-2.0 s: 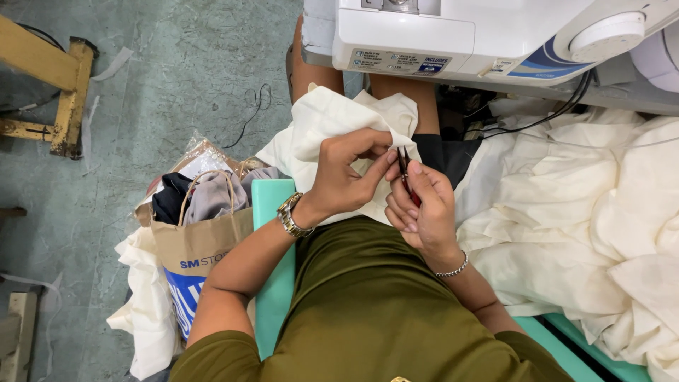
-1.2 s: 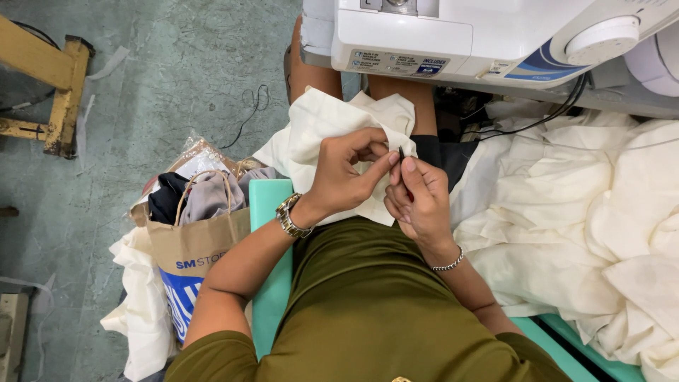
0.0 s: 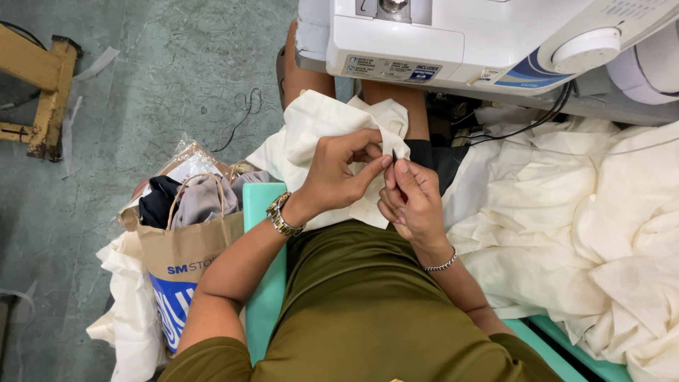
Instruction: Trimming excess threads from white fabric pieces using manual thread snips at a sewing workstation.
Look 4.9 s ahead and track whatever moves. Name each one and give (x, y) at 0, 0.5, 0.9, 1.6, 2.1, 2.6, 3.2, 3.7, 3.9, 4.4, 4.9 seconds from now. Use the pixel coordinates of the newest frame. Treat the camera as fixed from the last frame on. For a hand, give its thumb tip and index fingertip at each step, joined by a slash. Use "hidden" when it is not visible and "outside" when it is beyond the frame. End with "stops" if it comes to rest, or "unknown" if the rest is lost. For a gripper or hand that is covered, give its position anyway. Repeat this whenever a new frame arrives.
white fabric piece: (335, 124) (335, 124) (336, 124) (337, 125) (337, 125) (336, 126) (337, 125) (335, 126) (340, 137) (356, 132) (355, 160)
red-handled thread snips: (397, 172) (401, 178) (401, 178) (398, 176) (400, 179) (398, 174) (400, 178) (432, 164) (421, 168) (396, 197) (406, 192)
left hand: (386, 156)/(389, 148) (387, 158)/(390, 150) (387, 158)/(391, 152) (385, 159)/(390, 149) (387, 155)/(390, 149) (386, 161)/(393, 154) (386, 159)/(391, 152) (385, 161)/(379, 162) (391, 179)/(395, 170) (376, 160)/(362, 173) (355, 131)/(354, 126)
right hand: (404, 160)/(388, 187) (409, 160)/(386, 184) (408, 161)/(387, 185) (406, 162)/(389, 188) (407, 162)/(388, 187) (405, 161)/(388, 185) (408, 160)/(389, 185) (418, 160)/(406, 170) (397, 162)/(398, 170) (367, 194)/(374, 194) (380, 185)/(393, 175)

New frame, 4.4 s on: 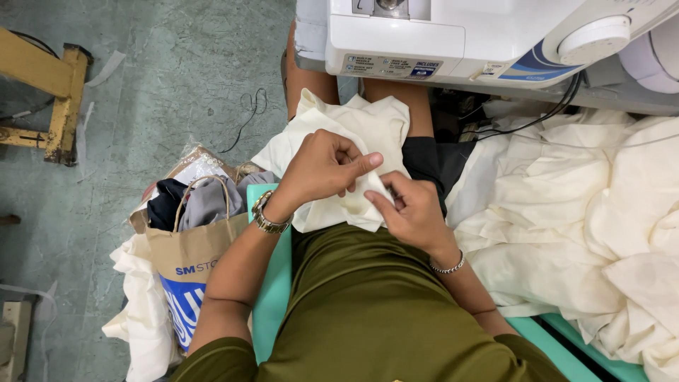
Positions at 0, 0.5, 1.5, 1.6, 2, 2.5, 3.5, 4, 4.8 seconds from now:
white fabric piece: (355, 133) (355, 161) (361, 156) (361, 159) (341, 120) (341, 125) (339, 130) stops
red-handled thread snips: (398, 197) (408, 192) (398, 183) (394, 190) (395, 188) (395, 181) (395, 178) (400, 175) (393, 169)
left hand: (375, 160)/(362, 174) (354, 131)/(353, 126) (356, 135)/(359, 135) (358, 141)/(361, 140) (375, 150)/(378, 144) (376, 153)/(380, 152) (373, 158)/(384, 154) (385, 156)/(385, 162) (380, 157)/(381, 156)
right hand: (368, 195)/(376, 194) (381, 185)/(394, 175) (396, 186)/(377, 191) (409, 182)/(371, 195) (404, 174)/(378, 196) (404, 167)/(376, 185) (401, 163)/(378, 184) (409, 162)/(384, 184) (402, 161)/(391, 192)

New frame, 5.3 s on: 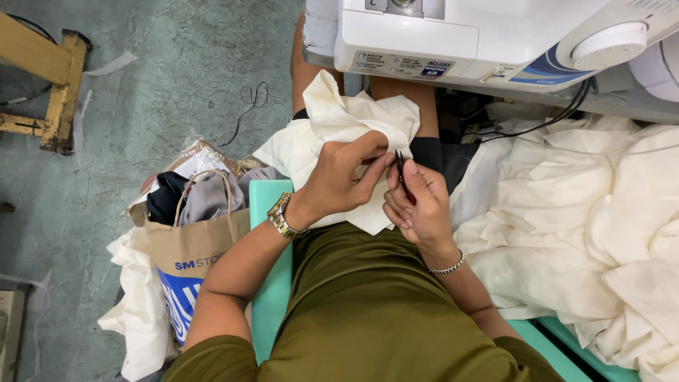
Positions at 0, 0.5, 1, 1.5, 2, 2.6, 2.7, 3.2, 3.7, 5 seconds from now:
white fabric piece: (342, 127) (345, 129) (344, 126) (347, 126) (357, 129) (346, 122) (345, 121) (346, 121) (348, 122) (356, 125)
red-handled thread snips: (404, 178) (404, 177) (402, 169) (405, 171) (403, 167) (400, 169) (399, 167) (398, 162) (403, 172) (402, 169)

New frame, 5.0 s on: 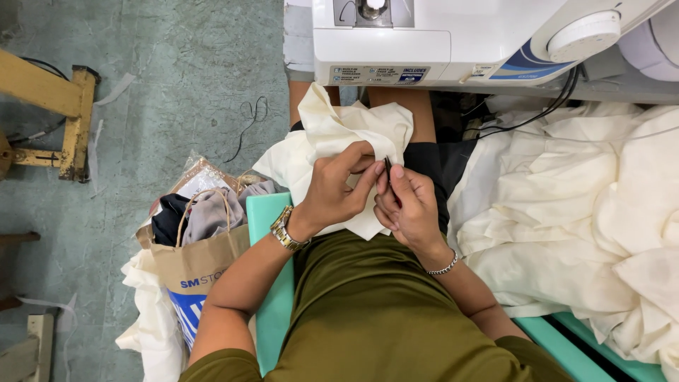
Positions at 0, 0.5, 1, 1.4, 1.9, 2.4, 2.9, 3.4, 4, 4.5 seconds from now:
white fabric piece: (337, 138) (333, 140) (333, 139) (333, 141) (343, 132) (350, 138) (355, 149) (351, 163) (334, 141) (323, 140)
red-handled thread snips: (389, 176) (389, 174) (392, 173) (394, 172) (400, 183) (400, 180) (374, 196) (382, 192) (398, 198) (384, 191)
left hand: (378, 161)/(378, 164) (376, 161)/(376, 162) (380, 163)/(379, 160) (383, 165)/(383, 161) (376, 160)/(375, 157) (378, 169)/(388, 171) (361, 154)/(340, 184) (323, 137)/(322, 146) (363, 149)/(349, 168) (365, 162)/(361, 170)
right hand: (399, 167)/(378, 192) (398, 164)/(382, 193) (401, 163)/(382, 191) (405, 164)/(389, 194) (408, 165)/(386, 189) (382, 175)/(387, 186) (363, 192)/(373, 199) (364, 195)/(374, 192) (410, 180)/(380, 200) (398, 174)/(360, 186)

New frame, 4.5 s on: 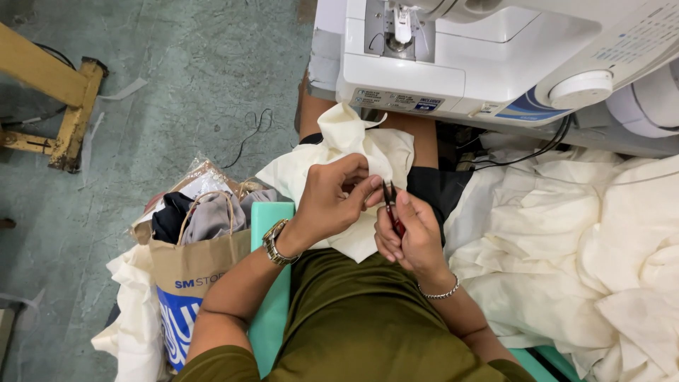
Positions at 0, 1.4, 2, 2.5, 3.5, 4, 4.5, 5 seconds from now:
white fabric piece: (342, 154) (326, 153) (329, 155) (326, 158) (350, 155) (325, 163) (337, 153) (338, 160)
red-handled thread snips: (392, 208) (395, 205) (393, 196) (393, 196) (397, 197) (397, 194) stops
left hand: (379, 178)/(375, 185) (377, 169)/(372, 168) (377, 176)/(374, 175) (374, 177)/(381, 175) (390, 182)/(388, 179) (389, 176)/(380, 185) (382, 173)/(377, 180) (383, 176)/(381, 185)
right hand: (406, 193)/(369, 201) (406, 190)/(377, 206) (402, 183)/(374, 196) (403, 182)/(378, 196) (401, 181)/(382, 204) (402, 180)/(384, 201) (405, 179)/(380, 196) (402, 184)/(383, 208)

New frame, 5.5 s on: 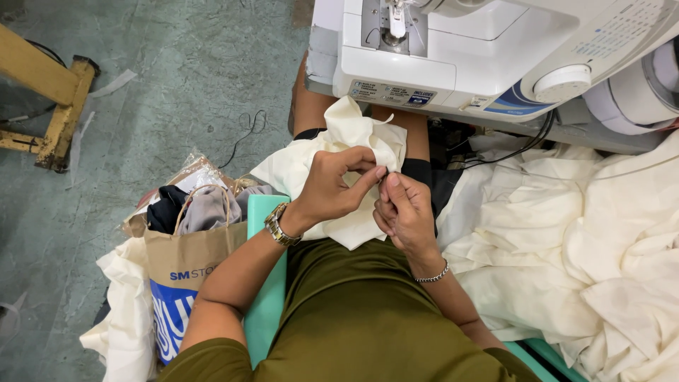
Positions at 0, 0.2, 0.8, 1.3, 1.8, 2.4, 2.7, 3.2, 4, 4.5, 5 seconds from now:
white fabric piece: (335, 144) (336, 144) (335, 145) (336, 146) (335, 146) (336, 145) (335, 145) (351, 160) (354, 189) (353, 167) (349, 166)
red-handled thread snips: (386, 180) (389, 185) (389, 182) (390, 180) (392, 186) (393, 180) (409, 185) (419, 178) (428, 177) (397, 196) (387, 194)
left hand: (381, 167)/(379, 171) (377, 167)/(379, 167) (380, 170)/(381, 167) (382, 170)/(382, 166) (380, 168)/(385, 163) (382, 170)/(385, 163) (383, 166)/(379, 163) (385, 211)/(380, 208) (374, 168)/(376, 163) (369, 168)/(371, 164) (369, 163)/(375, 160)
right hand: (396, 175)/(385, 201) (398, 172)/(380, 195) (398, 171)/(384, 198) (398, 170)/(382, 194) (401, 167)/(380, 190) (401, 168)/(386, 192) (417, 172)/(395, 186) (400, 169)/(393, 163) (415, 176)/(402, 169) (409, 183)/(372, 186) (398, 182)/(366, 183)

